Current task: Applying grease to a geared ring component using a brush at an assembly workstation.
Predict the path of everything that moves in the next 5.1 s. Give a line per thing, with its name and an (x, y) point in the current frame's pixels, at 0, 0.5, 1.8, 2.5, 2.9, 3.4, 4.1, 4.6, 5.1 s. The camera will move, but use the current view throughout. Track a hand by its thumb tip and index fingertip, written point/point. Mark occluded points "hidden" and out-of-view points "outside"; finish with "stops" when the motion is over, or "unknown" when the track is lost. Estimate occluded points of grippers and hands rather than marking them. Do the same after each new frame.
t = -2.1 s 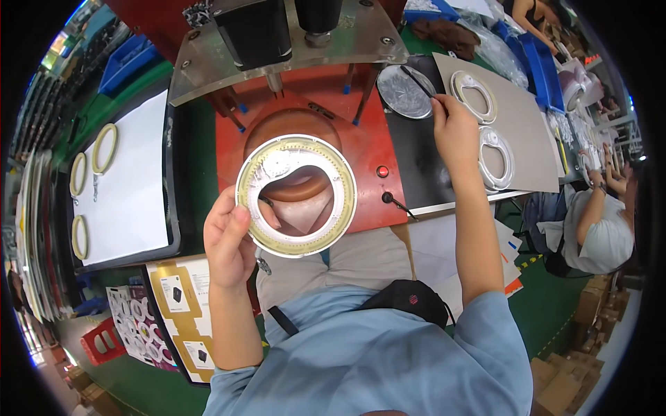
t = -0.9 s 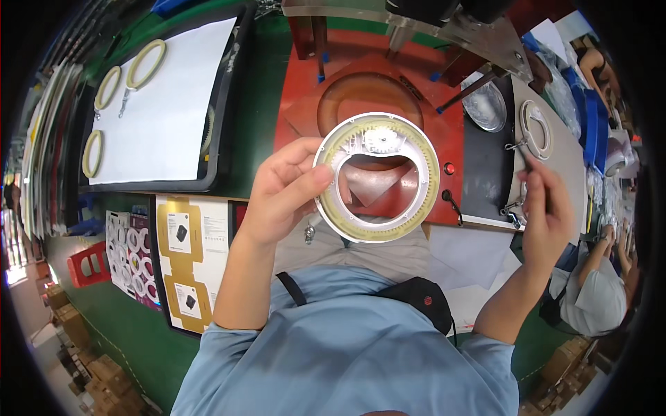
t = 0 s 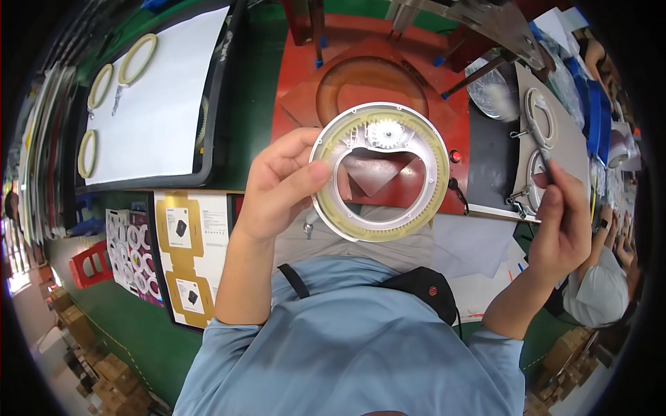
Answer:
white ring housing assembled with yellow gear: (379, 172) (369, 174) (571, 149) (569, 145) stops
black grease brush: (544, 154) (496, 117) (496, 142) stops
printed cardboard sheet with gray back: (191, 258) (191, 258) (191, 258) (191, 258) (183, 262) (180, 266) (175, 322) (525, 244) (480, 299)
white plastic ring housing: hidden hidden hidden hidden hidden hidden hidden (206, 214) (200, 247)
left hand: (324, 166)/(342, 141) (311, 167)/(330, 142) (347, 265)/(353, 252) (209, 283)/(195, 296) (243, 274)/(207, 250) (229, 291)/(214, 266) (124, 295)/(112, 294) (225, 227)/(217, 222) (180, 231)/(183, 222)
right hand: (547, 185)/(550, 163) (496, 137)/(502, 131) (572, 158)/(565, 153) (345, 219)/(341, 228) (332, 227)/(326, 230) (306, 247)/(301, 238) (416, 173)/(411, 147) (562, 337)/(563, 329) (488, 343)/(485, 340)

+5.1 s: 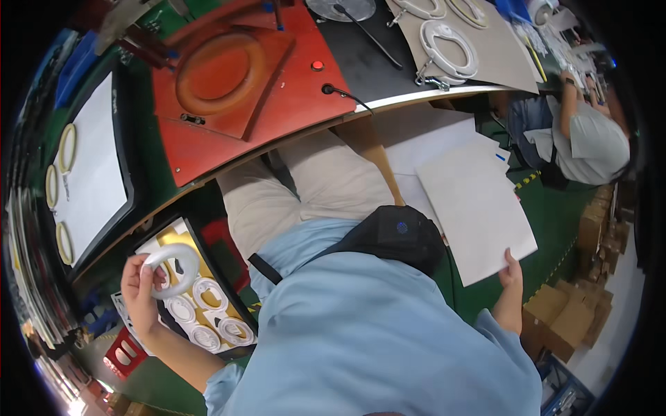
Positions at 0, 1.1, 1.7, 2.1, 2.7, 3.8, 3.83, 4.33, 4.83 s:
black grease brush: (369, 36) (369, 36) (369, 36) (369, 36) (369, 36) (368, 34) (369, 35) (372, 33) (370, 2)
printed cardboard sheet with gray back: (476, 208) (409, 156) stops
white plastic ring housing: (170, 270) (219, 74) stops
yellow geared ring with metal clasp: (65, 242) (65, 242) (71, 237) (71, 235) (163, 194) (338, 153) (337, 156) (282, 142) (278, 147)
left hand: (148, 264)/(149, 256) (151, 130)/(147, 117) (66, 249)/(58, 249) (64, 247)/(63, 249) (140, 204)/(115, 202) (256, 179)/(245, 147) (253, 181)/(244, 149) (235, 166)/(224, 139) (233, 162)/(224, 138)
right hand: (507, 248)/(504, 246) (337, 117)/(329, 107) (285, 196)/(264, 184) (279, 209)/(262, 201) (186, 181)/(180, 151) (387, 31)/(386, 31) (384, 36)/(390, 32) (382, 47)/(392, 45) (378, 7)/(383, 6)

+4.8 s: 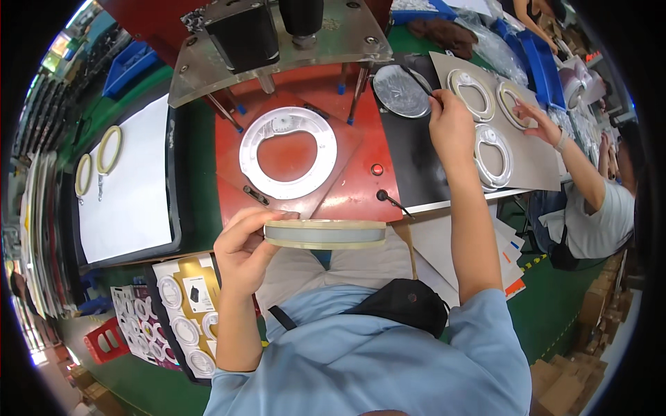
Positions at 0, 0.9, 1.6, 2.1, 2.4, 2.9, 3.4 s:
black grease brush: (425, 88) (428, 159) (323, 241) (393, 278) (400, 306) (430, 120) (414, 134)
yellow geared ring with metal clasp: (325, 234) (312, 280) (309, 307) (328, 298) (330, 304) (303, 317) (276, 213)
left hand: (282, 237)/(277, 215) (259, 255)/(260, 236) (268, 278)/(249, 259) (279, 289)/(285, 276) (298, 312)/(308, 301) (255, 304)/(234, 277) (241, 245)/(233, 220)
right hand: (433, 98)/(436, 96) (460, 178)/(448, 166) (397, 240)/(376, 227) (463, 280)/(448, 253) (452, 284)/(445, 268) (445, 143)/(443, 131) (436, 141)/(437, 134)

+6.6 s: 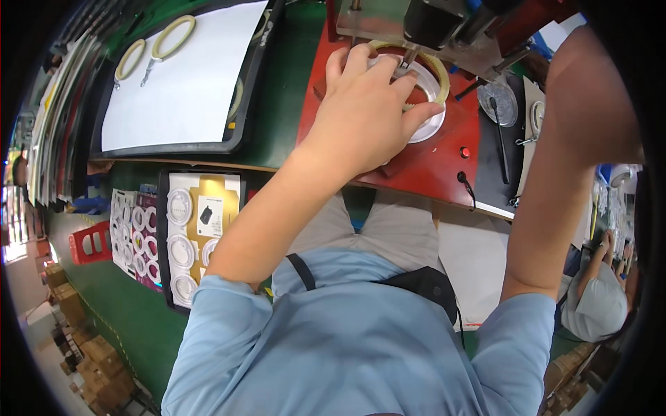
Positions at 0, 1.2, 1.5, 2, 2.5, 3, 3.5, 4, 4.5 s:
yellow geared ring with metal clasp: (404, 76) (396, 79) (396, 79) (393, 80) (395, 85) (397, 87) (397, 87) (395, 94) (395, 96)
left hand: (421, 112)/(409, 80) (311, 129)/(295, 106) (332, 124)/(321, 95) (380, 126)/(385, 116) (359, 129)/(365, 123) (360, 131)/(364, 123) (356, 133)/(365, 122) (346, 140)/(353, 118) (362, 91)/(360, 74)

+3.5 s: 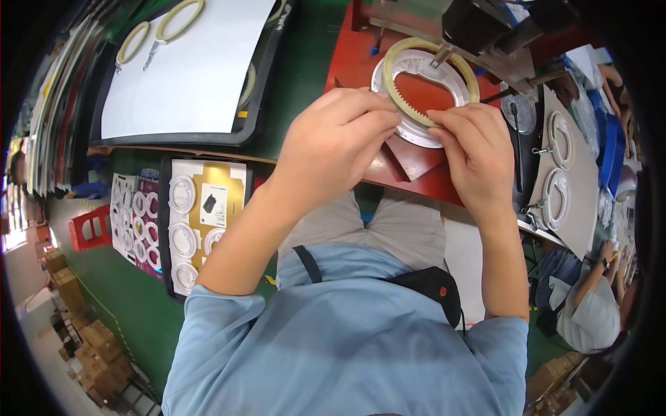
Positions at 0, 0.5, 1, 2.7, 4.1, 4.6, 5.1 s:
white plastic ring housing: (420, 99) (420, 99) (420, 99) (424, 100) (431, 97) (380, 91) (437, 144)
yellow geared ring with metal clasp: (430, 84) (428, 92) (426, 94) (425, 97) (430, 96) (379, 89) (435, 143)
left hand: (384, 129)/(395, 118) (372, 135)/(383, 113) (395, 85)/(393, 66) (395, 74)/(402, 69) (397, 77)/(382, 56) (342, 83)/(322, 76) (386, 122)/(396, 109)
right hand: (438, 132)/(439, 116) (426, 137)/(427, 121) (421, 138)/(422, 124) (428, 94)/(459, 64) unknown

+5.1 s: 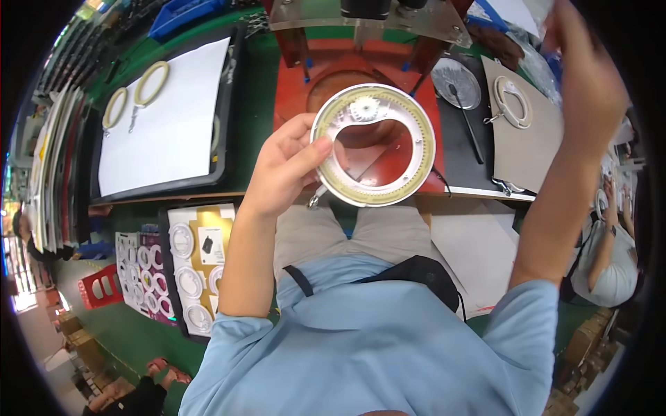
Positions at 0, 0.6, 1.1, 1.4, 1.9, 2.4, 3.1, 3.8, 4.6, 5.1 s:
black grease brush: (467, 124) (469, 106) (473, 88) (493, 106) (415, 120) (464, 122) (468, 117) (480, 125) hidden hidden
white plastic ring housing: (373, 145) (361, 144) (361, 142) (359, 139) (356, 145) (353, 143) (381, 153) (558, 147) (516, 134) (516, 134)
yellow geared ring with metal clasp: (373, 145) (361, 144) (361, 142) (359, 139) (356, 145) (353, 143) (381, 153) (558, 147) (516, 134) (516, 134)
white plastic ring housing: (219, 280) (219, 280) (219, 280) (219, 280) (219, 280) (219, 280) (219, 280) (219, 280) (234, 282) (224, 272)
left hand: (322, 139)/(331, 127) (295, 143)/(316, 129) (295, 140)/(316, 129) (305, 148)/(321, 130) (323, 157)/(330, 136) (321, 159)/(330, 137) (320, 167)/(330, 139) (389, 221)/(396, 207) (220, 264)/(203, 264) (233, 272)/(221, 273)

